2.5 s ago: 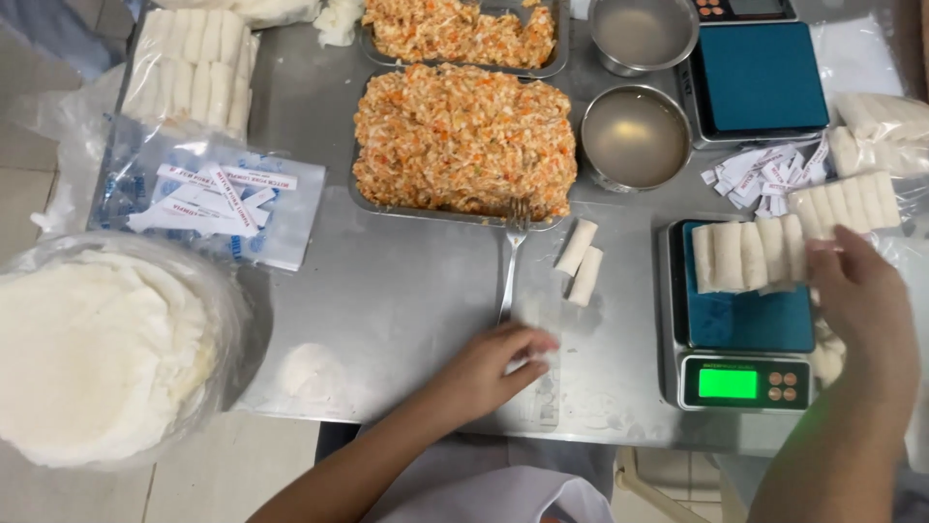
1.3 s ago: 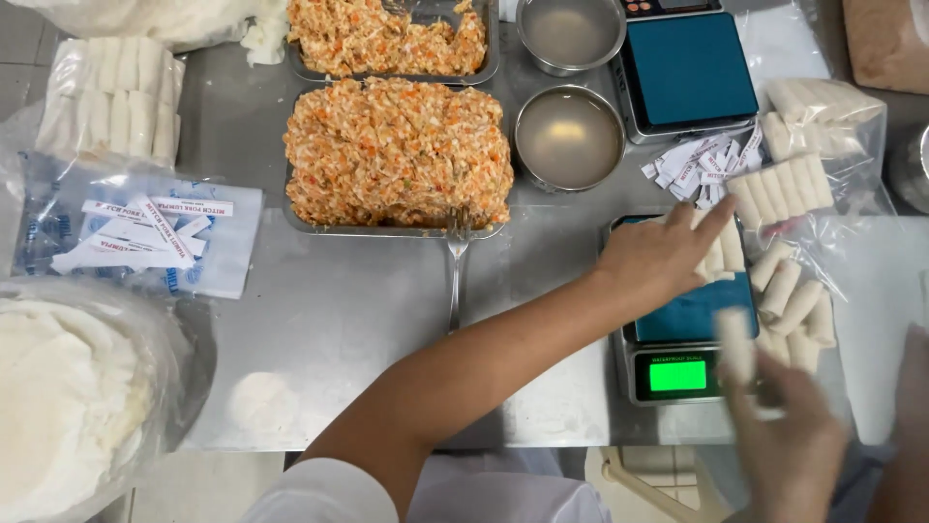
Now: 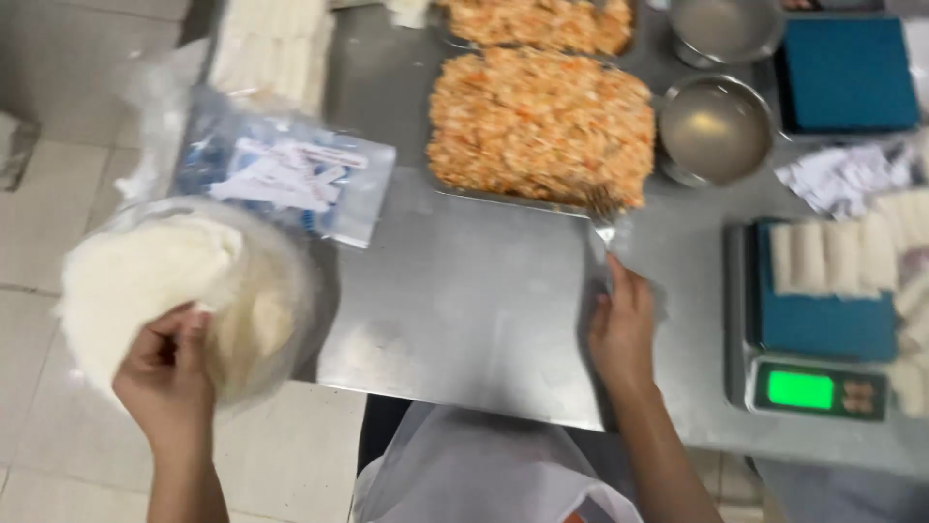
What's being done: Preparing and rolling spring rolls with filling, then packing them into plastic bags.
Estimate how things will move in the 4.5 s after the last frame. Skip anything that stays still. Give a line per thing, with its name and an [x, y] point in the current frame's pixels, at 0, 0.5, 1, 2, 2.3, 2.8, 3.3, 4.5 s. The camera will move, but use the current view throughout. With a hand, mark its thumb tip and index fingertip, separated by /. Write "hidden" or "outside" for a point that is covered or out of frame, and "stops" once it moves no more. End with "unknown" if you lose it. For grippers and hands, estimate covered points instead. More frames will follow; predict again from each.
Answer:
metal fork: [607, 244] [605, 265] stops
small stack of round wrappers: [152, 288] [488, 338] [513, 333] [491, 305] [491, 301] [496, 294] [491, 298] [441, 380]
left hand: [197, 314]/[195, 316] [390, 301]/[396, 310] [483, 332]/[473, 322] [542, 360]/[538, 365] [537, 352]/[538, 355] [534, 350]/[552, 329] [505, 323]/[511, 317] [252, 338]/[261, 350]
right hand: [608, 298]/[610, 257] [588, 333]/[540, 325] [569, 391]/[557, 379] [566, 368]/[562, 349] [551, 360]/[564, 333] [561, 354]/[568, 327] [563, 364]/[556, 344] [611, 333]/[612, 361]

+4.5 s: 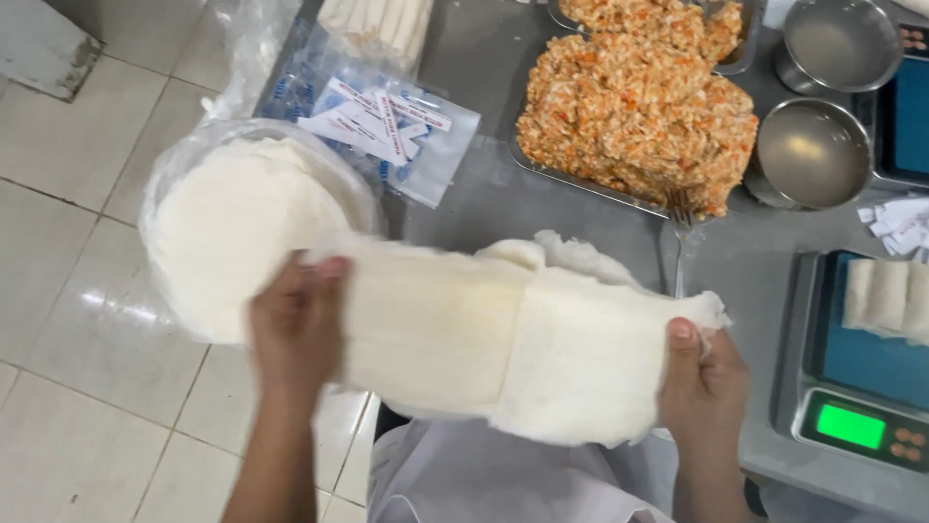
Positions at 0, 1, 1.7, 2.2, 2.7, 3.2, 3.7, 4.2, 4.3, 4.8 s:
metal fork: [679, 254] [679, 254] [679, 254] [679, 254] [679, 254] [679, 254] [679, 254] [679, 254] [679, 254] [725, 267]
small stack of round wrappers: [508, 341] [542, 290] [537, 296] [539, 303] [554, 322] [559, 314] [593, 334] [279, 210] [249, 233] [249, 233]
single spring roll wrapper: hidden hidden hidden hidden hidden hidden [400, 335] [467, 409] [444, 395] [576, 265]
left hand: [336, 265]/[340, 279] [556, 392]/[561, 355] [608, 355]/[597, 327] [583, 315]/[587, 308] [570, 294]/[558, 288] [586, 292]/[565, 262] [306, 291]/[319, 291] [472, 396]/[477, 406] [442, 358]/[456, 382] [522, 233]/[510, 214]
right hand: [683, 327]/[672, 358] [655, 356]/[618, 334] [597, 343]/[607, 316] [610, 324]/[608, 312] [620, 332]/[610, 300] [612, 298]/[605, 300] [661, 309]/[657, 323] [372, 234]/[377, 160] [471, 246]/[470, 186] [739, 316]/[739, 286]

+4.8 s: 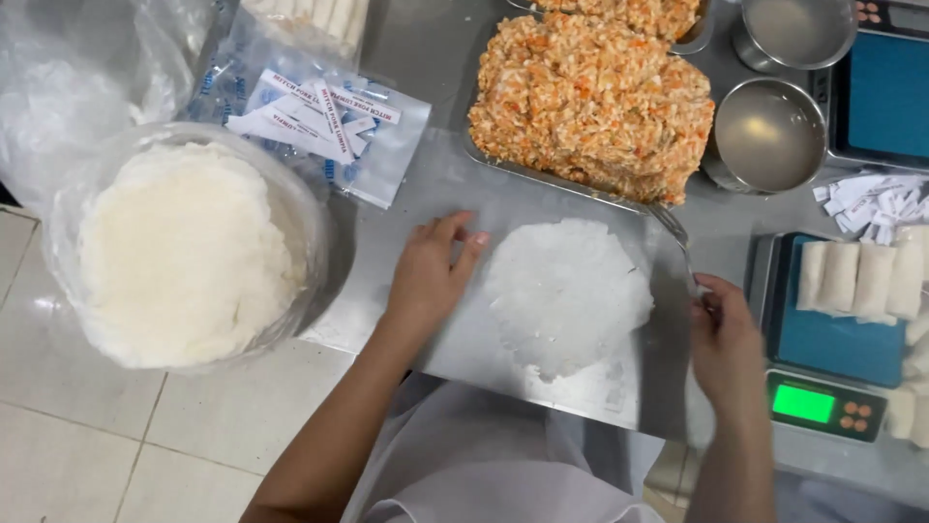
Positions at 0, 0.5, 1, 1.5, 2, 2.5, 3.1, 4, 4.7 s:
metal fork: [685, 261] [664, 197] [599, 265] [604, 274] [643, 195] [598, 272] [588, 233] [671, 258] [671, 258]
single spring roll wrapper: [566, 295] [566, 295] [566, 295] [566, 295] [566, 295] [566, 295] [566, 295] [549, 308] [607, 284]
left hand: [480, 238]/[468, 216] [494, 206]/[496, 203] [506, 337]/[506, 316] [508, 350]/[499, 347] [502, 343]/[499, 335] [500, 342]/[500, 330] [508, 364]/[500, 364] [478, 317]/[482, 308] [537, 321]/[557, 321]
right hand: [699, 309]/[699, 279] [727, 240]/[690, 209] [659, 307]/[630, 272] [686, 329]/[636, 283] [702, 234]/[669, 202] [671, 322]/[633, 279] [615, 286]/[603, 252] [542, 337]/[537, 323] [589, 346]/[592, 334]

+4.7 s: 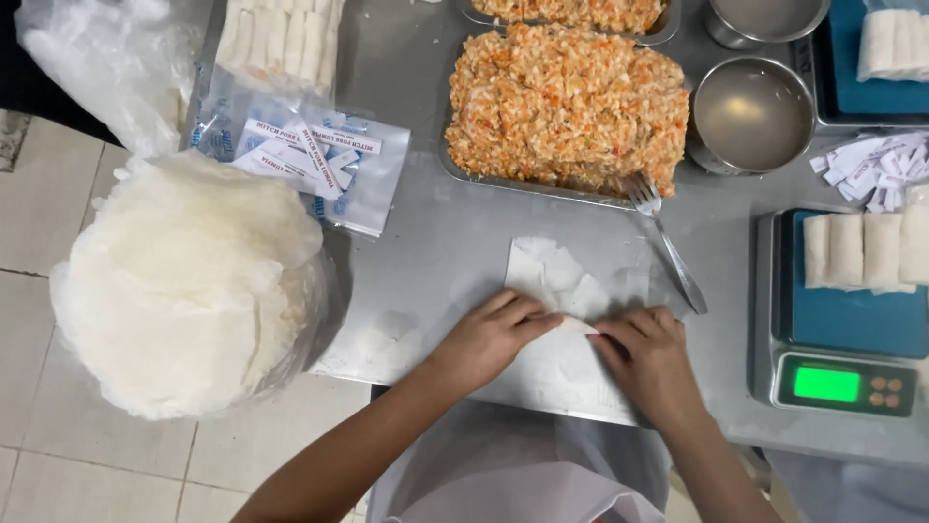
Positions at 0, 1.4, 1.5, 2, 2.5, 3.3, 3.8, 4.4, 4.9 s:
single spring roll wrapper: [559, 298] [525, 346] [524, 342] [530, 341] [525, 332] [582, 335] hidden hidden hidden
left hand: [536, 323]/[556, 320] [522, 395]/[524, 373] [527, 389]/[530, 367] [522, 353]/[516, 343] [520, 344]/[521, 327] [572, 340]/[561, 324] [559, 327]/[554, 330] [433, 272]/[441, 262] [377, 196]/[380, 203]
right hand: [596, 341]/[596, 328] [541, 347]/[523, 276] [534, 380]/[510, 308] [532, 373]/[534, 344] [542, 349]/[534, 325] [580, 351]/[577, 320] outside [804, 338]/[801, 330] [585, 402]/[568, 391]

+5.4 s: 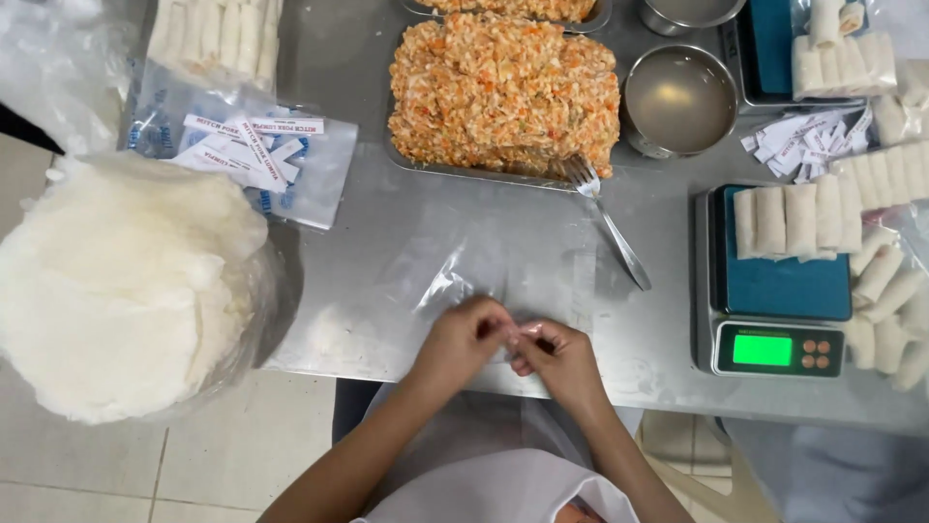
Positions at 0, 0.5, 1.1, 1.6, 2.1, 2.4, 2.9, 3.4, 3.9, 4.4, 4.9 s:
clear plastic bag: [462, 283] [501, 330] [401, 280] stops
batch of spring rolls: [797, 219] [797, 219] [797, 219] [796, 219] [564, 308] [568, 303] [560, 308] [562, 306] [584, 307] [563, 311] [563, 311]
row of spring rolls: hidden hidden hidden hidden hidden hidden [619, 333] [566, 369] [605, 430] [583, 411] [587, 413]
left hand: [512, 333]/[504, 324] [557, 404]/[568, 405] [376, 251]/[355, 214] [763, 245]/[814, 188] [538, 357]/[568, 291] [537, 322]/[577, 309] [543, 309]/[549, 302] [548, 388]/[552, 348] [549, 326]/[595, 307] [551, 396]/[569, 408] [539, 400]/[573, 381]
right hand: [517, 347]/[513, 337] [537, 330]/[518, 301] [612, 396]/[588, 356] [787, 261]/[827, 190] [575, 354]/[581, 291] [596, 305]/[604, 264] [619, 338]/[611, 302] [565, 380]/[560, 332] [604, 404]/[589, 381] [578, 399]/[546, 363] [556, 412]/[556, 368]

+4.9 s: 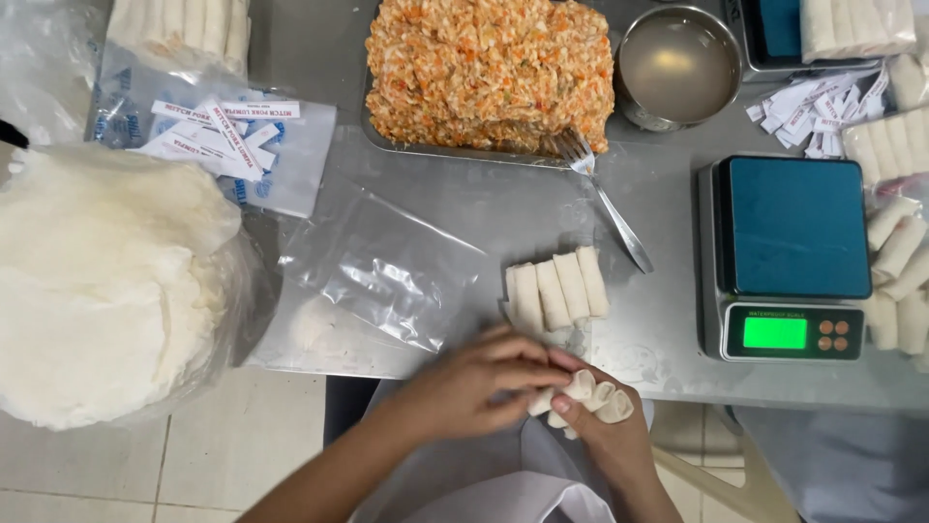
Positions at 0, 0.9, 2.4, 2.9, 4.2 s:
row of spring rolls: [584, 400] [604, 388] [631, 362] [590, 369] [558, 359]
left hand: [532, 386]/[567, 365] [537, 308]/[568, 301] [572, 299]/[585, 271] [521, 340]/[560, 285] [374, 380]/[371, 354]
right hand: [551, 398]/[552, 353] [588, 375]/[584, 341] [630, 352]/[631, 323] [579, 371]/[588, 320] [541, 404]/[606, 341]

